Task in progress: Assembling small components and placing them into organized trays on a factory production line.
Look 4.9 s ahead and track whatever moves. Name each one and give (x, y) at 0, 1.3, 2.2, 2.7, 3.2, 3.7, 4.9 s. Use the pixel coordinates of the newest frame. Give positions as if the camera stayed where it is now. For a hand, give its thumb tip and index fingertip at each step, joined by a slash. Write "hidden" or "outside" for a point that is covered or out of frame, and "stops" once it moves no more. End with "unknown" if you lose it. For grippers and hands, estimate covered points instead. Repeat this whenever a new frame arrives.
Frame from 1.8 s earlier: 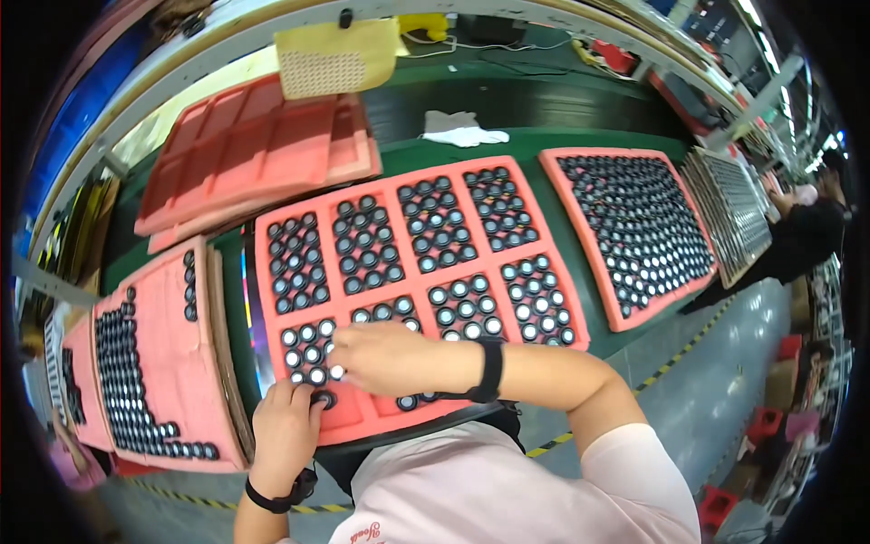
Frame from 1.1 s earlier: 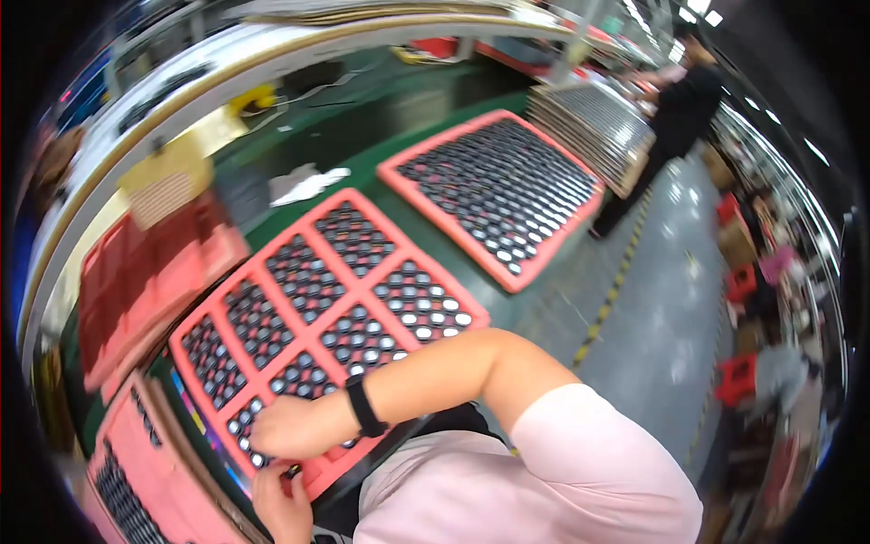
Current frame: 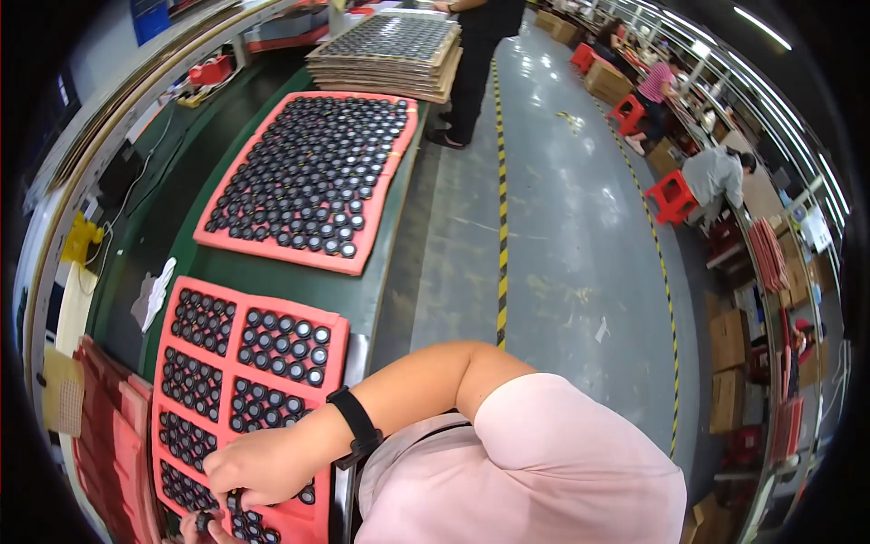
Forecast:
round black watch module: (204, 522) (210, 491) (202, 491) (206, 493) (215, 492) (208, 491) (211, 500)
round black watch module: (235, 500) (209, 465) (201, 470) (205, 470) stops
left hand: (206, 518)/(191, 512) (222, 489)/(204, 485) (224, 497)/(198, 493) (221, 493)/(195, 485) (228, 492)/(209, 487) (226, 491)/(207, 489) (224, 498)/(202, 495)
right hand: (253, 510)/(235, 503) (227, 469)/(205, 465) (223, 471)/(196, 464) (218, 470)/(195, 461) (229, 471)/(206, 470) (226, 477)/(201, 473) (225, 470)/(209, 468)

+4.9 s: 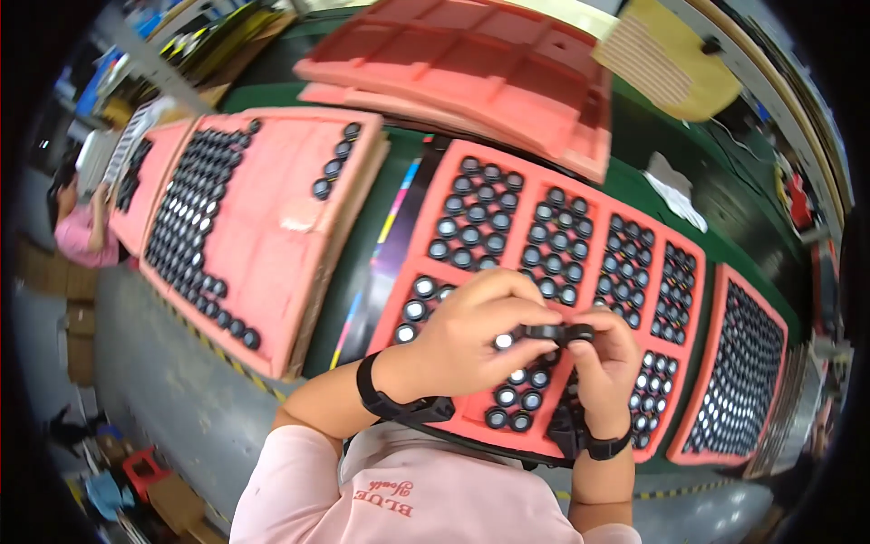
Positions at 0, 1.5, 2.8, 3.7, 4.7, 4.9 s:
round black watch module: (542, 332) (311, 209) stops
round black watch module: (579, 332) (520, 353) (304, 228) stops
round black watch module: hidden hidden (398, 356) (403, 359) (507, 268) (481, 266)
round black watch module: hidden hidden (431, 341) (428, 354) (746, 360) (703, 365)
left hand: (535, 341)/(548, 313) (512, 363)/(515, 335) (303, 229)/(296, 216) (404, 370)/(397, 354) (505, 275)/(511, 251) (484, 271)/(489, 249)
right hand: (566, 344)/(570, 320) (529, 358)/(531, 337) (535, 342)/(530, 327) (444, 351)/(437, 333) (743, 358)/(743, 344) (698, 369)/(703, 348)

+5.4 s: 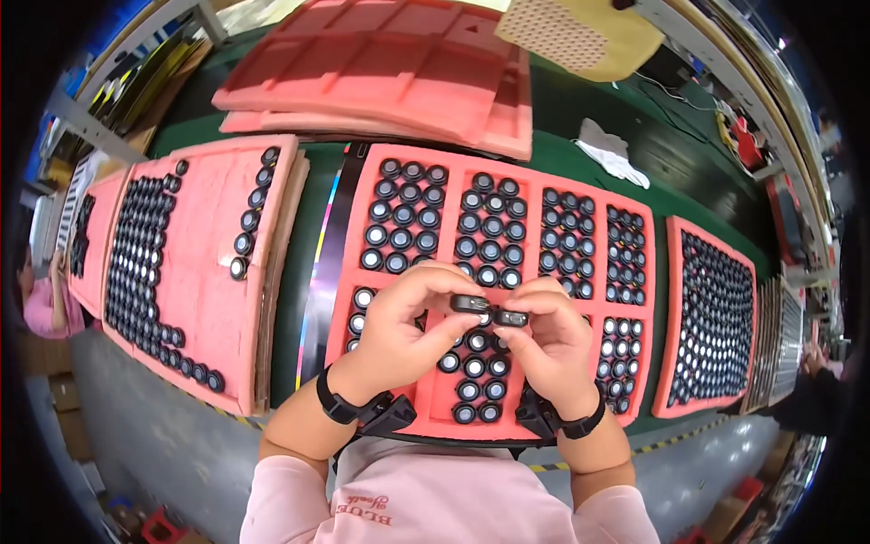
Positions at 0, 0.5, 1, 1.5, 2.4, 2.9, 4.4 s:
round black watch module: (511, 318) (511, 317) (519, 307) (522, 305) (520, 316) (513, 312) (511, 317)
left hand: (468, 317)/(470, 290) (471, 328)/(473, 299) (471, 332)/(477, 281) (472, 328)/(483, 291) (474, 327)/(484, 299) (481, 330)/(486, 305) (463, 335)/(474, 303)
right hand: (501, 330)/(510, 308) (502, 331)/(509, 305) (508, 330)/(530, 296) (512, 329)/(537, 293) (509, 327)/(516, 303) (501, 337)/(511, 303) (505, 327)/(505, 301)

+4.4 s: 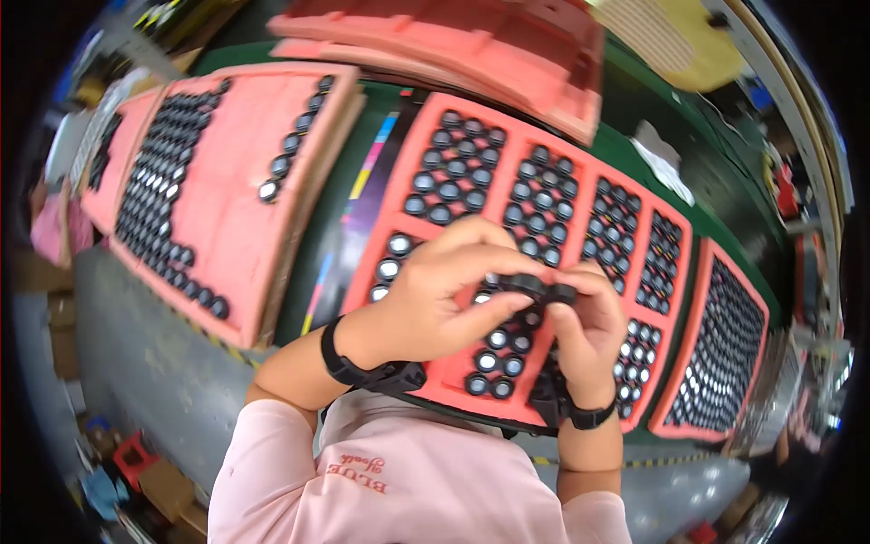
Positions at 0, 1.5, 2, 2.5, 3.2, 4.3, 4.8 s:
round black watch module: (521, 286) (269, 211) stops
round black watch module: (560, 294) (327, 291) (265, 243) (262, 236) stops
round black watch module: hidden (384, 295) (384, 295) (384, 295) (391, 294) (526, 295) (528, 287)
round black watch module: hidden hidden (443, 289) (443, 289) (444, 293) (574, 313) (570, 298)
left hand: (511, 301)/(532, 270) (320, 308)/(319, 286) (259, 242)/(260, 234) (281, 270)/(278, 251) (391, 304)/(384, 286) (525, 314)/(537, 285) (506, 310)/(536, 264)
right hand: (549, 303)/(557, 276) (422, 358)/(401, 321) (496, 347)/(487, 309) (493, 323)/(481, 299) (458, 300)/(451, 277) (548, 326)/(567, 298) (550, 325)/(584, 289)

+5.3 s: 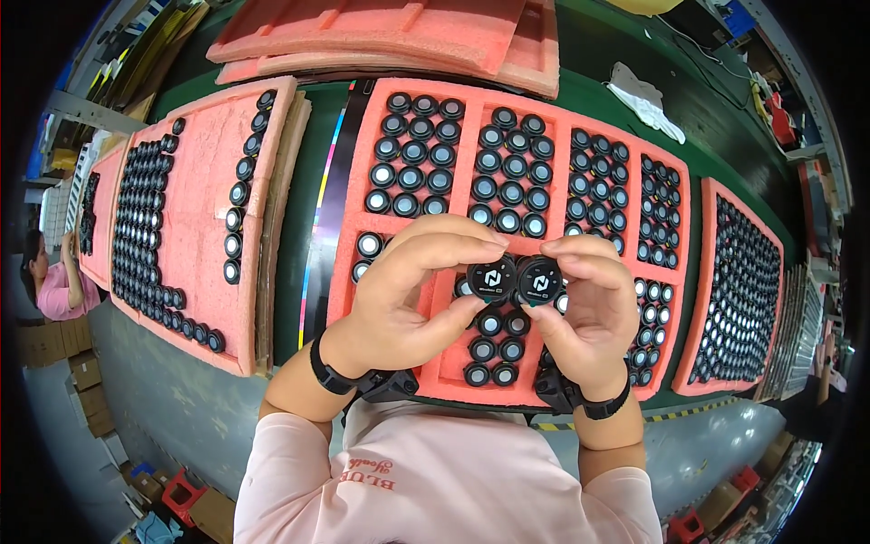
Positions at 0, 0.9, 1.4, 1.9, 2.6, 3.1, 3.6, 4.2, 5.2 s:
round black watch module: (492, 277) (487, 286) (481, 281) (486, 270) (487, 272) (481, 282) (294, 299) (241, 290) (230, 300)
round black watch module: (537, 285) (535, 291) (535, 287) (531, 281) (531, 282) (530, 285) (521, 294) (455, 346) (255, 342)
left hand: (469, 299)/(489, 250) (475, 292)/(496, 267) (485, 301)/(490, 267) (486, 300)/(495, 267) (484, 295)/(497, 263) (480, 286)/(495, 257) (296, 316)/(281, 285) (237, 293)/(230, 284) (256, 347)/(251, 335)

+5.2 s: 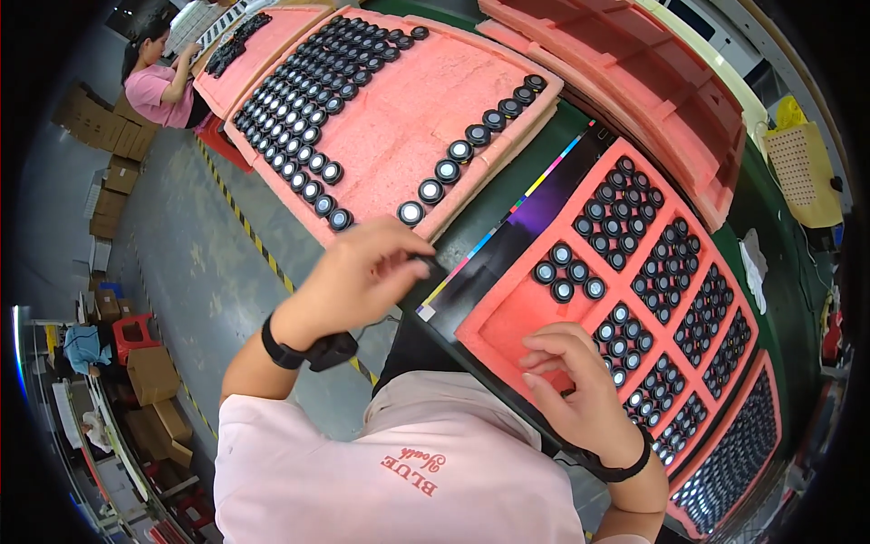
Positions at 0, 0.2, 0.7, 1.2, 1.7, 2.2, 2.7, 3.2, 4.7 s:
round black watch module: (424, 265) (386, 238) stops
round black watch module: (545, 272) (545, 272) (545, 272) (549, 273) (551, 283) (678, 339) (656, 323) (662, 320) (670, 320)
round black watch module: (563, 290) (563, 290) (563, 290) (562, 289) (570, 310) (694, 359) (678, 339) stops
left hand: (421, 270)/(425, 256) (384, 244)/(385, 232) (409, 245)/(411, 230) (530, 278)/(539, 262) (542, 291)/(558, 274) (657, 352)/(684, 326) (638, 334)/(663, 313) (636, 332)/(663, 316) (641, 337)/(671, 295)
right hand: (534, 378)/(528, 344) (553, 376)/(549, 343) (599, 345)/(597, 325) (568, 300)/(569, 279) (568, 323)/(577, 303) (666, 363)/(692, 346) (653, 353)/(677, 334) (655, 352)/(692, 334) (654, 353)/(696, 335)

